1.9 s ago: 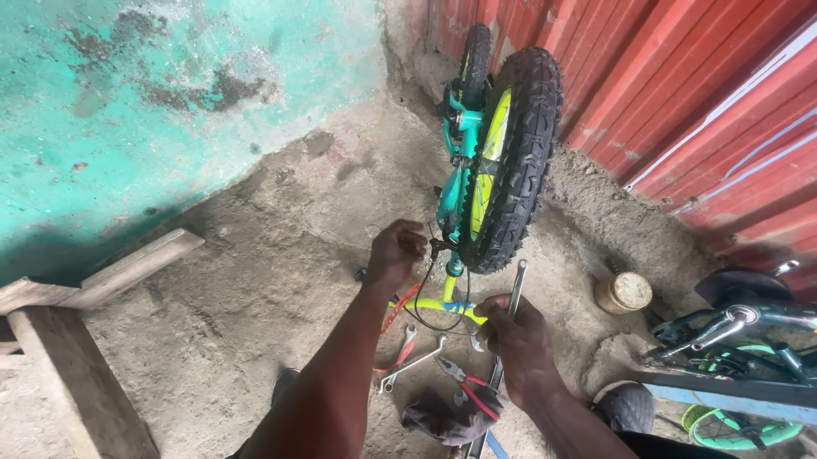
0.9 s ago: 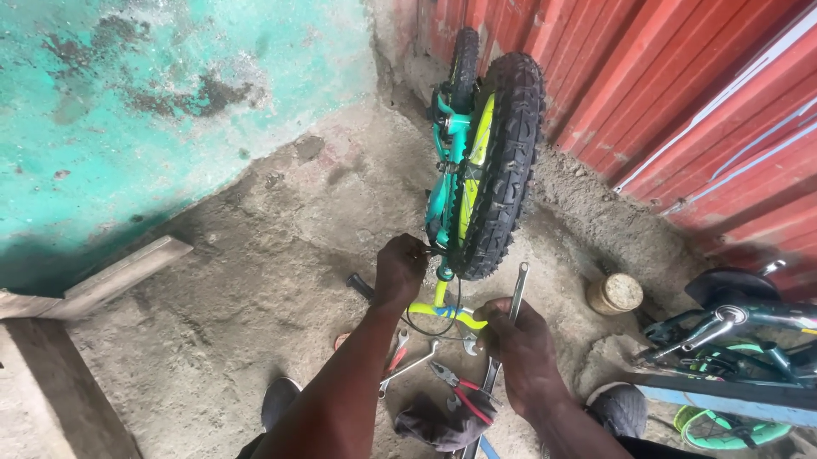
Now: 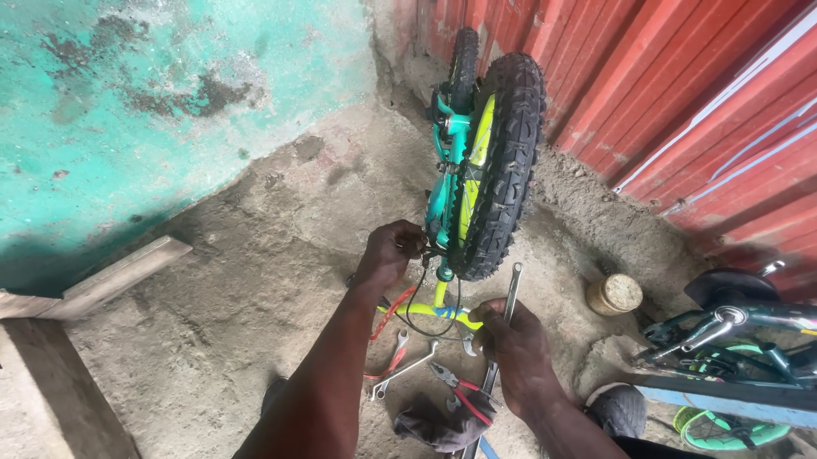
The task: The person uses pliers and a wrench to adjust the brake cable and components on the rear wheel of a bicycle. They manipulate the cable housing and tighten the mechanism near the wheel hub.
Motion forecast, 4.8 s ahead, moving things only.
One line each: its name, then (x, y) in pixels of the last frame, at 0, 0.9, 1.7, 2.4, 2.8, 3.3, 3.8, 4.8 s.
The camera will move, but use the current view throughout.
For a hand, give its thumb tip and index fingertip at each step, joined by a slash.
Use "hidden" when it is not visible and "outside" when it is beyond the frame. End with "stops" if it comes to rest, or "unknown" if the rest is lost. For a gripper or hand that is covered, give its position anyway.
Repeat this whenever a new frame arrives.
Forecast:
small silver wrench: (511, 300) (508, 298) (506, 300) (504, 301) (504, 302) (505, 299) (507, 299) (550, 354)
black brake cable housing: (408, 314) (408, 314) (408, 317) (410, 318) (409, 321) (414, 321) (421, 331) (458, 345)
left hand: (419, 246)/(424, 236) (426, 250)/(423, 238) (417, 265)/(418, 240) (418, 255)/(423, 259) (419, 258)/(421, 263) (414, 258)/(417, 256) (429, 290)/(428, 286) (438, 353)/(430, 350)
right hand: (485, 315)/(480, 312) (484, 315)/(478, 311) (482, 315)/(476, 313) (480, 318)/(477, 315) (481, 319)/(475, 316) (481, 318)/(476, 315) (483, 316)/(479, 314) (538, 362)/(531, 357)

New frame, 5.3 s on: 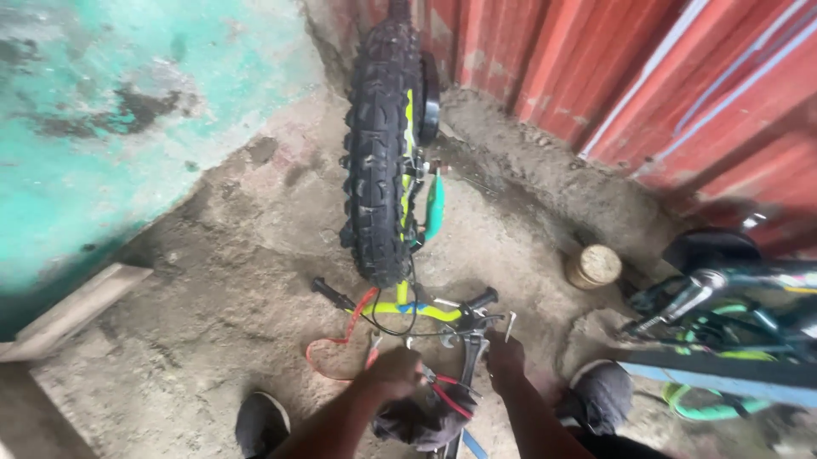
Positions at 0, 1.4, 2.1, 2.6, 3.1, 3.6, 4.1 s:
small silver wrench: (509, 330) (498, 306) (493, 311) (474, 335) (507, 308) (543, 291) (417, 356)
black brake cable housing: (415, 335) (403, 327) (432, 344) (415, 333) (395, 329) (365, 324) (386, 343)
left hand: (420, 382)/(413, 380) (443, 329)/(449, 332) (423, 346)/(414, 343) (380, 362)/(378, 361) (391, 316)/(393, 320) (294, 283)/(319, 292) (333, 327)/(370, 353)
right hand: (493, 333)/(486, 339) (486, 307)/(484, 319) (481, 313)/(484, 326) (461, 332)/(456, 340) (485, 306)/(474, 316) (516, 297)/(494, 304) (416, 370)/(401, 388)

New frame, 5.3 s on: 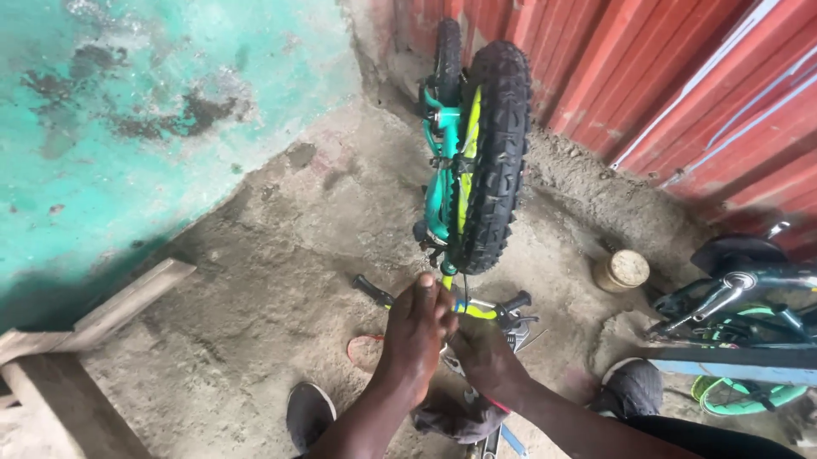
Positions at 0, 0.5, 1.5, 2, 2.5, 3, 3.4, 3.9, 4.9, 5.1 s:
small silver wrench: hidden (461, 312) (585, 240) (484, 284) (456, 324) (458, 325) (463, 300) (454, 295) (461, 281) (461, 283)
black brake cable housing: hidden (433, 293) (610, 202) (253, 253) (283, 281) (406, 296) (390, 286) (387, 297) (384, 285) (385, 281)
thin steel brake wire: hidden hidden (505, 274) (480, 298) (459, 317) (441, 334) (435, 307) (437, 300) (439, 291) (439, 291)
left hand: (428, 277)/(448, 301) (444, 287)/(455, 285) (489, 295)/(500, 304) (180, 205)/(227, 222) (233, 235)/(261, 257) (439, 297)/(436, 303) (435, 292)/(436, 296) (429, 295)/(427, 292) (429, 286)/(429, 279) (434, 284)/(434, 279)
right hand: (445, 333)/(440, 337) (451, 318)/(452, 353) (545, 259)/(505, 282) (466, 298)/(454, 285) (454, 336)/(457, 368) (462, 340)/(468, 331) (450, 314)/(445, 331) (448, 305)/(454, 337) (457, 297)/(455, 322) (456, 303)/(453, 320)

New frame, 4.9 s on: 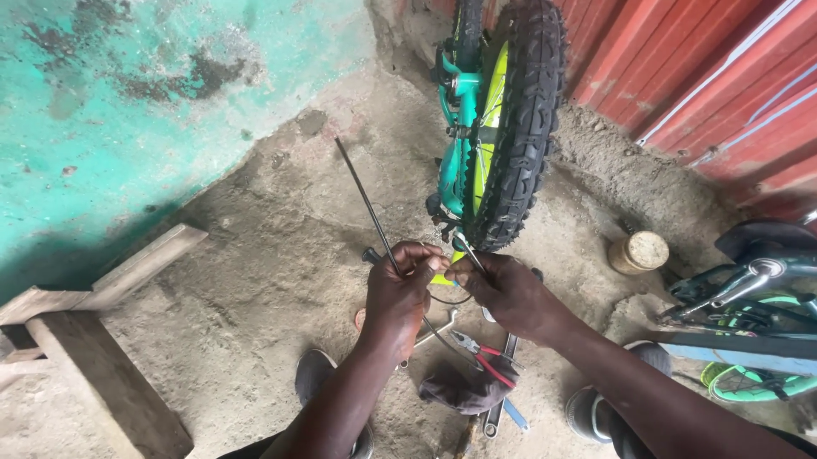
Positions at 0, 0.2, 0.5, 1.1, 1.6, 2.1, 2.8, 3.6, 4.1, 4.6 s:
small silver wrench: (472, 258) (472, 259) (471, 260) (474, 260) (470, 266) (465, 269) (459, 269) (467, 269) (463, 262) (458, 272)
black brake cable housing: (392, 259) (394, 255) (391, 249) (441, 247) (394, 241) (387, 267) (390, 255) (418, 259) (374, 253) (380, 253)
thin steel brake wire: (448, 266) (449, 266) (450, 266) (461, 278) (446, 270) (446, 274) (442, 273) (459, 285) (432, 266) (436, 272)
left hand: (439, 261)/(439, 255) (444, 260)/(444, 254) (443, 259)/(442, 254) (452, 278)/(456, 275) (436, 253)/(441, 253) (429, 261)/(429, 260) (441, 262)/(438, 260) (455, 283)/(452, 290) (423, 253)/(424, 256) (428, 256)/(428, 257)
right hand: (467, 273)/(464, 299) (466, 279)/(462, 296) (465, 279)/(468, 299) (466, 277)/(471, 303) (461, 276)/(471, 302) (454, 275)/(463, 302) (455, 274)/(462, 302) (459, 284)/(457, 297) (454, 284)/(449, 295) (449, 282)/(454, 303)

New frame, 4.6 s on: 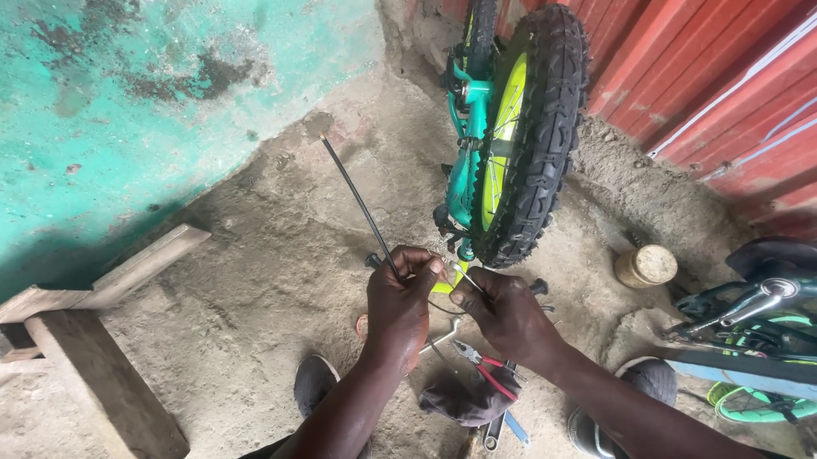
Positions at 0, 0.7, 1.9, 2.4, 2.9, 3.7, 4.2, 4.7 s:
small silver wrench: (468, 279) (475, 278) (472, 275) (474, 272) (478, 274) (475, 276) (486, 331) (533, 334)
black brake cable housing: (389, 259) (406, 266) (410, 252) (411, 252) (409, 250) (419, 254) (423, 281) (427, 306)
left hand: (439, 263)/(439, 264) (462, 287)/(454, 283) (453, 285)/(451, 276) (456, 277)/(448, 275) (461, 283)/(450, 278) (460, 270)/(459, 261) (470, 331)/(470, 326) (461, 313)/(465, 307)
right hand: (459, 289)/(464, 311) (461, 299)/(476, 320) (457, 286)/(454, 309) (460, 287)/(451, 305) (460, 290)/(460, 305) (462, 300)/(458, 292) (487, 358)/(487, 329) (515, 344)/(503, 344)

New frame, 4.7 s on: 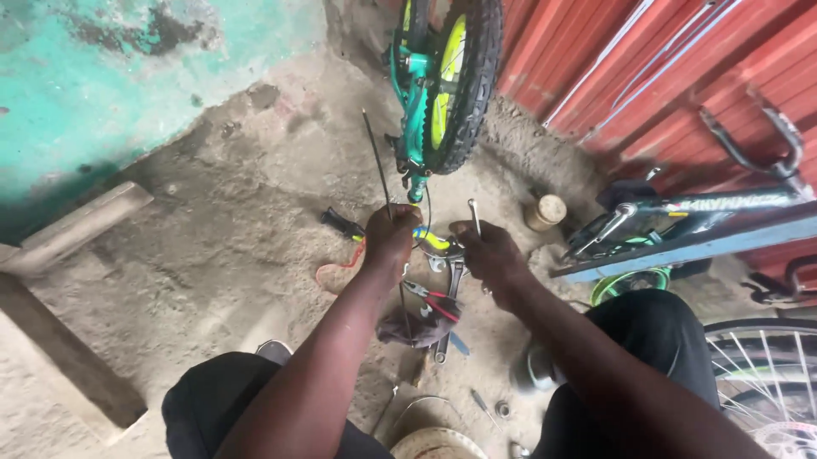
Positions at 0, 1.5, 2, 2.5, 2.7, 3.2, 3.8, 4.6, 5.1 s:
small silver wrench: (476, 221) hidden hidden hidden hidden (430, 224) (428, 201) (425, 199) (433, 188)
black brake cable housing: (388, 217) (394, 201) (393, 198) (385, 193) (381, 188) (378, 192) (383, 191) (388, 189) (396, 171)
left hand: (417, 219)/(420, 216) (423, 213)/(421, 215) (419, 212)/(417, 213) (413, 204)/(412, 206) (408, 198)/(408, 200) (407, 198)/(408, 198) (411, 198)/(411, 196) (418, 198)/(415, 189) (426, 189)/(424, 183)

